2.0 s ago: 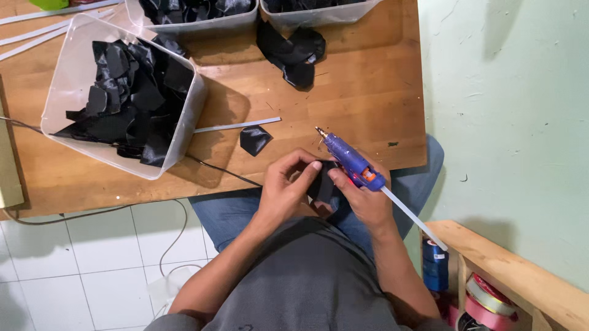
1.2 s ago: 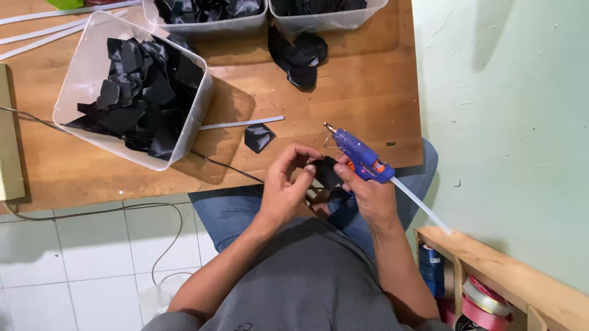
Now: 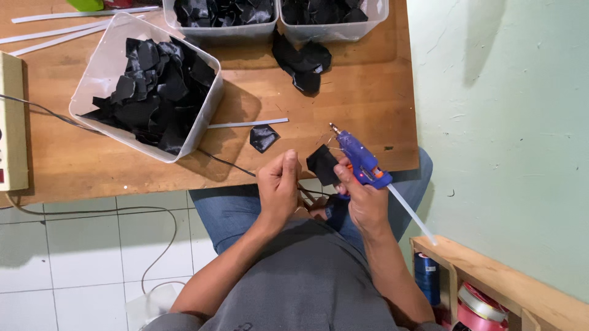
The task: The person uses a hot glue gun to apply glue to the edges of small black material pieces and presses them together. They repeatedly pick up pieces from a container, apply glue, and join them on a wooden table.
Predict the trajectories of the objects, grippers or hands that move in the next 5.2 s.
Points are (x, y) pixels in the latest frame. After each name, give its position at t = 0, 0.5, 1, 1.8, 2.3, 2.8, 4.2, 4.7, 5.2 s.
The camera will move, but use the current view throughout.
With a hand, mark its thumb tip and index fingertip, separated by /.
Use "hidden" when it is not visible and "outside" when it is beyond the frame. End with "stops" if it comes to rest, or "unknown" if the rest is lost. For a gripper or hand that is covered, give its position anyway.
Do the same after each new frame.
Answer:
blue hot glue gun: (360, 157) (365, 160) (368, 173) (340, 182) (354, 176) (362, 166) (365, 161) (362, 162) (353, 169)
black fabric petal: (323, 164) (328, 162) (304, 144) (294, 139) (312, 150) (320, 158) (327, 162) (325, 165) (314, 162)
left hand: (292, 152)/(299, 182) (324, 171)/(319, 169) (302, 155)/(298, 154) (293, 149)/(289, 148) (316, 165)/(316, 161) (321, 170)/(321, 169) (332, 184)/(330, 173) (324, 177)/(322, 173) (318, 175)/(319, 171)
right hand: (336, 166)/(340, 163) (339, 165)/(342, 163) (353, 179)/(346, 165) (328, 186)/(333, 183) (325, 173)/(328, 164) (332, 167)/(335, 167) (340, 168)/(344, 166) (338, 168)/(339, 167) (334, 175)/(327, 174)

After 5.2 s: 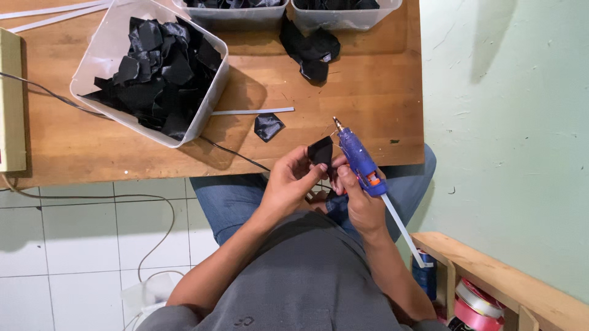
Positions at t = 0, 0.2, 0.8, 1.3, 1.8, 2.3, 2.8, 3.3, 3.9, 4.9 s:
blue hot glue gun: (360, 161) (356, 168) (363, 163) (375, 165) (375, 164) (368, 163) (370, 159) (356, 169) (371, 164) (359, 167)
black fabric petal: (320, 153) (319, 157) (328, 167) (334, 169) (327, 159) (329, 163) (331, 159) (324, 167) (328, 164) (326, 178)
left hand: (323, 166)/(325, 162) (323, 169)/(323, 164) (322, 176)/(320, 170) (323, 174)/(325, 170) (314, 165)/(314, 163) (317, 168)/(318, 167) (319, 167)/(321, 165) (319, 174)/(320, 173) (322, 174)/(322, 176) (323, 174)/(323, 164)
right hand: (341, 166)/(333, 165) (336, 172)/(331, 170) (334, 173)/(339, 168) (341, 169)/(350, 164) (344, 164)/(341, 165) (339, 168)/(342, 167) (345, 166)/(343, 163) (335, 175)/(330, 173) (340, 171)/(344, 169) (332, 177)/(338, 169)

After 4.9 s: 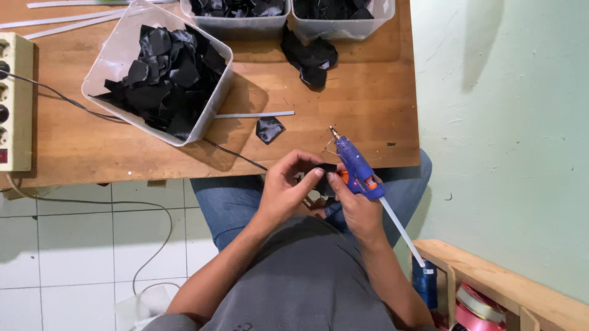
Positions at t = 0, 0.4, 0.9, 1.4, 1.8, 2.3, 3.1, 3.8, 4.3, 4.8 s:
blue hot glue gun: (356, 166) (354, 166) (363, 163) (369, 159) (373, 161) (379, 163) (398, 138) (397, 132) stops
black fabric petal: (325, 177) (320, 175) (324, 169) (287, 98) (277, 44) (273, 43) (264, 39) stops
black fabric petal: hidden hidden hidden hidden hidden (295, 64) (369, 149) (370, 133) stops
black fabric petal: (292, 47) (292, 47) (292, 47) (292, 47) (292, 47) (292, 47) (292, 47) (292, 47) (292, 56) (268, 56)
black fabric petal: (314, 78) (314, 78) (314, 78) (314, 78) (314, 78) (314, 78) (314, 78) (298, 86) (288, 91) (276, 85)
left hand: (322, 172)/(322, 163) (314, 167)/(310, 169) (317, 166)/(318, 163) (283, 100)/(293, 93) (299, 86)/(308, 61) (295, 64)/(298, 58) (356, 136)/(364, 129) (314, 62)/(307, 67) (291, 63)/(276, 46) (266, 65)/(266, 46)
right hand: (330, 176)/(336, 169) (328, 176)/(333, 172) (334, 170)/(338, 167) (341, 162)/(339, 160) (346, 165)/(344, 162) (353, 166)/(348, 164) (371, 142)/(373, 141) (368, 139)/(377, 139) stops

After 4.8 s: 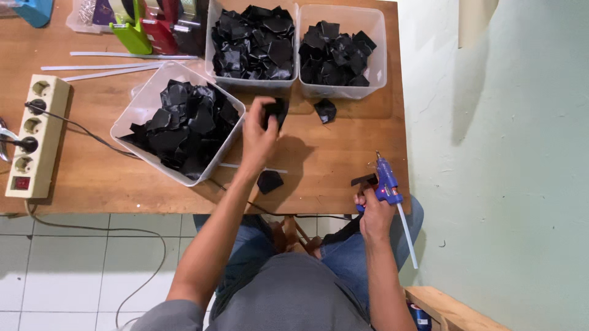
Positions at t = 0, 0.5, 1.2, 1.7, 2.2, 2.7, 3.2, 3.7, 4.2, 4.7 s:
blue hot glue gun: (387, 181) (363, 177) (362, 192) (365, 180) (367, 185) (367, 185) (367, 197) (362, 201) (360, 196) (361, 191)
black fabric petal: (364, 180) (336, 185) (321, 171) (335, 183) (335, 199) (335, 196) (326, 203) (321, 204) (325, 206) (329, 201)
black fabric petal: (275, 112) (313, 185) (297, 179) (313, 190) (321, 183) (316, 198) (313, 188) (309, 187) (310, 189) (310, 184)
black fabric petal: (280, 135) (268, 130) stops
left hand: (273, 118)/(274, 103) (339, 205)/(332, 179) (312, 180)/(309, 180) (337, 191)/(329, 194) (339, 190)/(335, 180) (329, 201)/(327, 200) (325, 190)/(319, 203) (324, 190)/(318, 201) (333, 196)/(322, 204) (326, 193)/(317, 199)
right hand: (362, 184)/(368, 186) (342, 187)/(346, 196) (358, 192)/(347, 199) (340, 187)/(345, 181) (342, 192)/(345, 186) (342, 191)/(346, 186) (339, 196)/(338, 187) (337, 201)/(334, 197) (337, 198)/(335, 195) (339, 194)/(334, 188)

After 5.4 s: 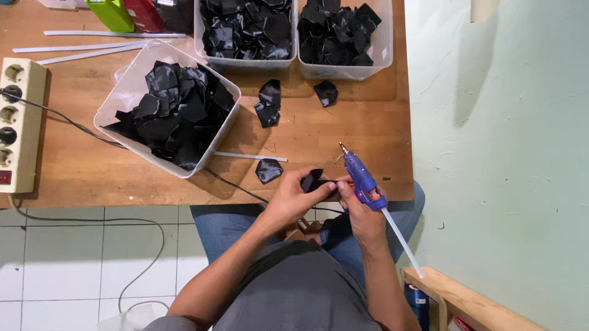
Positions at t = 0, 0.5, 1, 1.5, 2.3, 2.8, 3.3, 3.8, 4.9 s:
blue hot glue gun: (364, 179) (371, 178) (362, 181) (365, 181) (360, 182) (354, 183) (362, 174) (363, 177) (359, 194)
black fabric petal: (327, 188) (330, 184) (329, 193) (327, 207) (326, 207) (322, 206) (330, 200) (329, 202) (316, 176)
black fabric petal: (311, 179) (305, 175) (312, 183) (315, 186) (314, 187) (313, 186) (314, 179) (310, 180) (289, 169)
left hand: (336, 186)/(332, 184) (326, 179)/(322, 178) (332, 187)/(330, 185) (335, 194)/(334, 191) (332, 195)/(332, 194) (331, 191)/(328, 192) (334, 180)/(332, 185) (335, 185)/(333, 184) (309, 164)/(315, 158)
right hand: (339, 181)/(339, 180) (347, 178)/(344, 176) (336, 184)/(339, 183) (341, 185)/(344, 184) (338, 186)/(340, 186) (332, 187)/(333, 189) (339, 176)/(340, 177) (341, 179)/(342, 180) (350, 190)/(350, 204)

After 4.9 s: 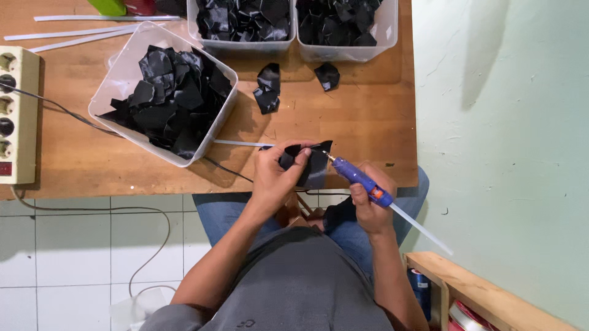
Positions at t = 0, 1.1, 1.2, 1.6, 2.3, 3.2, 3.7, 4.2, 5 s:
blue hot glue gun: (361, 181) (373, 168) (374, 170) (369, 179) (379, 170) (381, 164) (376, 167) (355, 183) (368, 177)
black fabric petal: (317, 164) (331, 192) (331, 192) (325, 191) (331, 191) (335, 176) (320, 155) (311, 148) (326, 160)
black fabric petal: (289, 156) (315, 174) (314, 173) (311, 170) (314, 179) (309, 172) (293, 158) (286, 159) (304, 165)
left hand: (309, 151)/(316, 145) (331, 176)/(325, 186) (334, 172)/(326, 187) (329, 172)/(320, 187) (336, 175)/(333, 179) (331, 172)/(330, 170) (316, 157)/(309, 159) (307, 149)/(296, 161) (324, 167)/(322, 154)
right hand: (351, 177)/(352, 191) (342, 168)/(342, 164) (344, 169)/(343, 164) (342, 172)/(338, 170) (350, 176)/(346, 162) (348, 170)/(348, 162) (356, 167)/(349, 160) (348, 182)/(349, 192) (338, 180)/(339, 166)

